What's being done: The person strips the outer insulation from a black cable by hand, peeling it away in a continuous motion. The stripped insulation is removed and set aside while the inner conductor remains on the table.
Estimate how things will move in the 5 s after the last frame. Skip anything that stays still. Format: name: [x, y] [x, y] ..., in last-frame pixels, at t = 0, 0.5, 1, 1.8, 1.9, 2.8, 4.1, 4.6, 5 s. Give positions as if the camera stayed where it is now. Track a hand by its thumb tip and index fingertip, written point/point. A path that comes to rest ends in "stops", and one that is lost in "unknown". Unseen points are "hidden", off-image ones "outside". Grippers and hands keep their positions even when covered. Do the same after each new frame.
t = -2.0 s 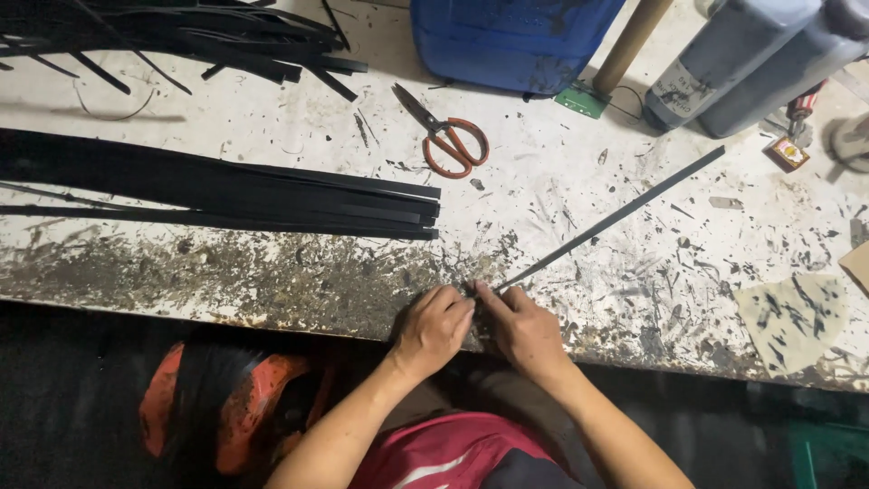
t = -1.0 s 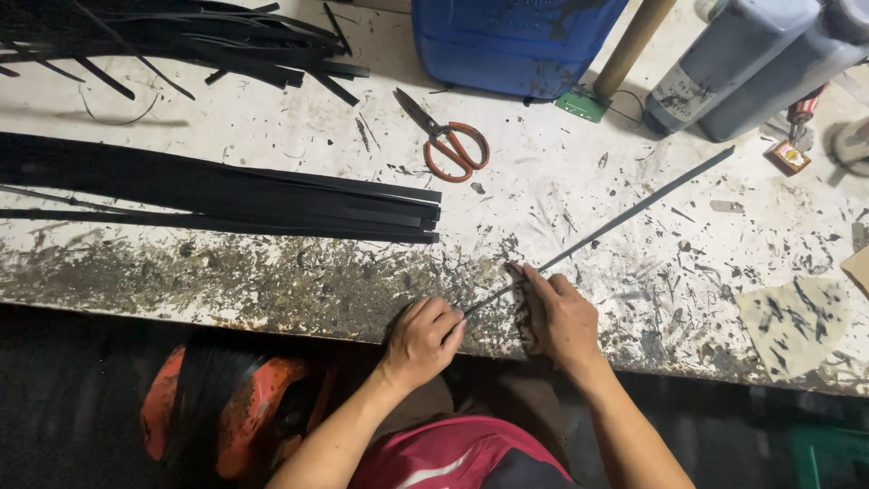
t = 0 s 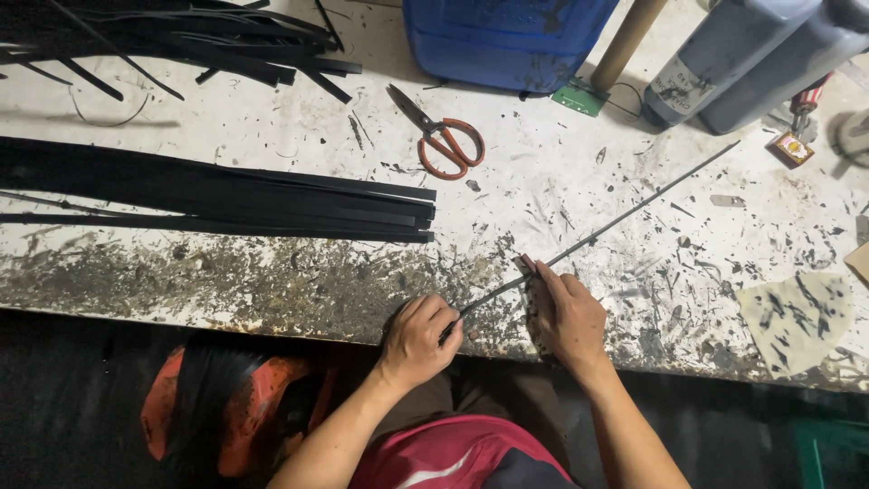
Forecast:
small reddish-brown hand tool: [528, 264] [529, 263] [528, 263] [528, 265] [528, 266] [535, 264] [501, 273] [463, 292] [477, 284]
right hand: [542, 291]/[536, 265] [540, 288]/[536, 267] [540, 287]/[537, 268] [540, 290]/[537, 268] [541, 290]/[537, 269] [542, 289]/[539, 266] [520, 298]/[510, 273] [490, 314]/[478, 293] [498, 303]/[491, 285]

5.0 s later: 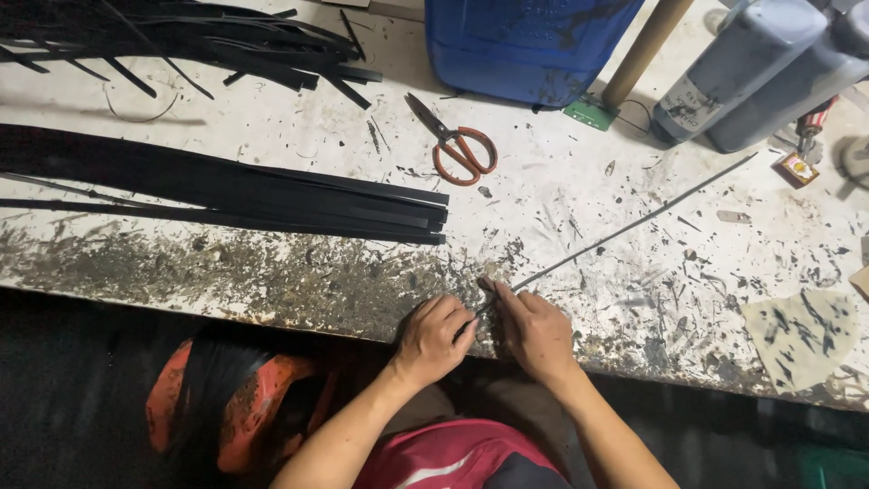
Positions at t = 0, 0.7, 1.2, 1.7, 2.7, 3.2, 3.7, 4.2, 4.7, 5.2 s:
long black rubber strip: [615, 235] [614, 236] [612, 236] [612, 240] [623, 225] [618, 226] [633, 219] [642, 218] [635, 228] [647, 213]
small reddish-brown hand tool: [487, 285] [507, 273] [510, 275] [509, 280] [526, 263] [508, 273] [507, 276] [540, 263] [558, 257] [530, 263]
left hand: [474, 321]/[471, 319] [468, 325]/[464, 323] [469, 324]/[464, 323] [467, 327]/[463, 326] [475, 315]/[473, 315] [467, 323]/[464, 320] [483, 310]/[481, 310] [488, 309]/[484, 309] [477, 317]/[473, 315] [494, 307]/[492, 306]
right hand: [507, 305]/[501, 287] [519, 295]/[514, 279] [518, 295]/[515, 279] [518, 302]/[516, 285] [531, 294]/[523, 269] [527, 296]/[519, 274] [516, 302]/[507, 280] [550, 287]/[543, 267] [571, 276]/[566, 258] [551, 293]/[545, 268]

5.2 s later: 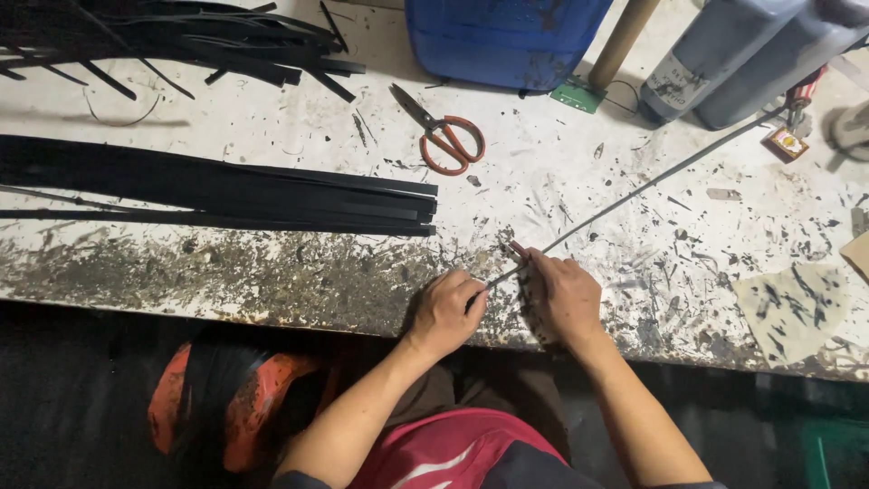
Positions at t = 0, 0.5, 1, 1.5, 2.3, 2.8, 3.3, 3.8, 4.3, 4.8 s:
long black rubber strip: [631, 194] [627, 188] [633, 182] [630, 200] [681, 252] [668, 244] [664, 231] [644, 223] [642, 207] [644, 194]
small reddish-brown hand tool: [519, 250] [512, 257] [489, 267] [464, 279] [542, 247] [540, 245] [508, 252] [474, 263] [525, 237] [533, 234]
right hand: [540, 279]/[533, 254] [535, 285]/[522, 260] [518, 288]/[506, 262] [499, 300]/[481, 274] [560, 274]/[549, 248] [550, 271]/[541, 246] [533, 273]/[522, 250] [513, 281]/[495, 261] [545, 267]/[533, 242] [542, 267]/[530, 242]

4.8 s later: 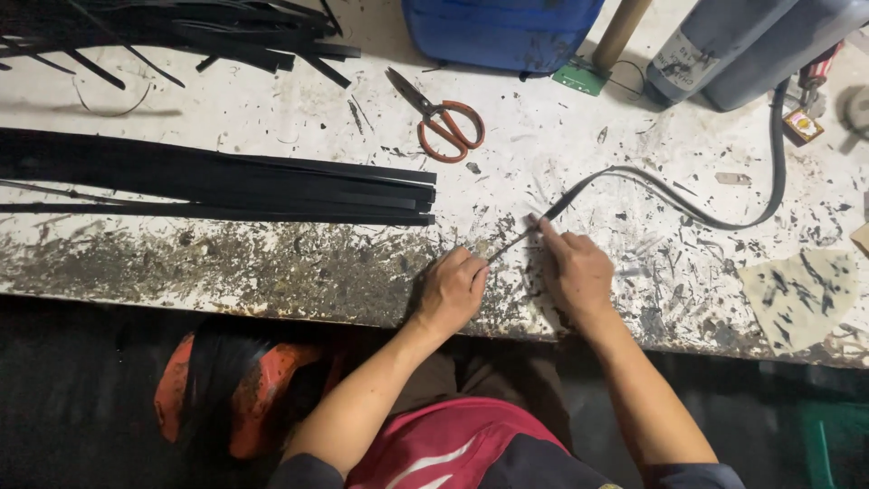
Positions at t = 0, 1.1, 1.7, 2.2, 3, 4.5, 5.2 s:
long black rubber strip: [652, 181] [646, 166] [648, 151] [652, 146] [651, 132] [638, 119] [646, 118]
small reddish-brown hand tool: [536, 223] [521, 225] [474, 254] [455, 266] [458, 267] [448, 262] [522, 217]
left hand: [487, 274]/[484, 272] [460, 294]/[456, 291] [478, 275]/[475, 273] [462, 286]/[458, 284] [443, 302]/[438, 300] [442, 297]/[429, 277] [463, 292]/[448, 270]
right hand: [546, 257]/[534, 231] [545, 254]/[532, 228] [512, 273]/[497, 251] [494, 280]/[476, 260] [485, 283]/[472, 266] [464, 286]/[455, 273] [540, 237]/[533, 219]

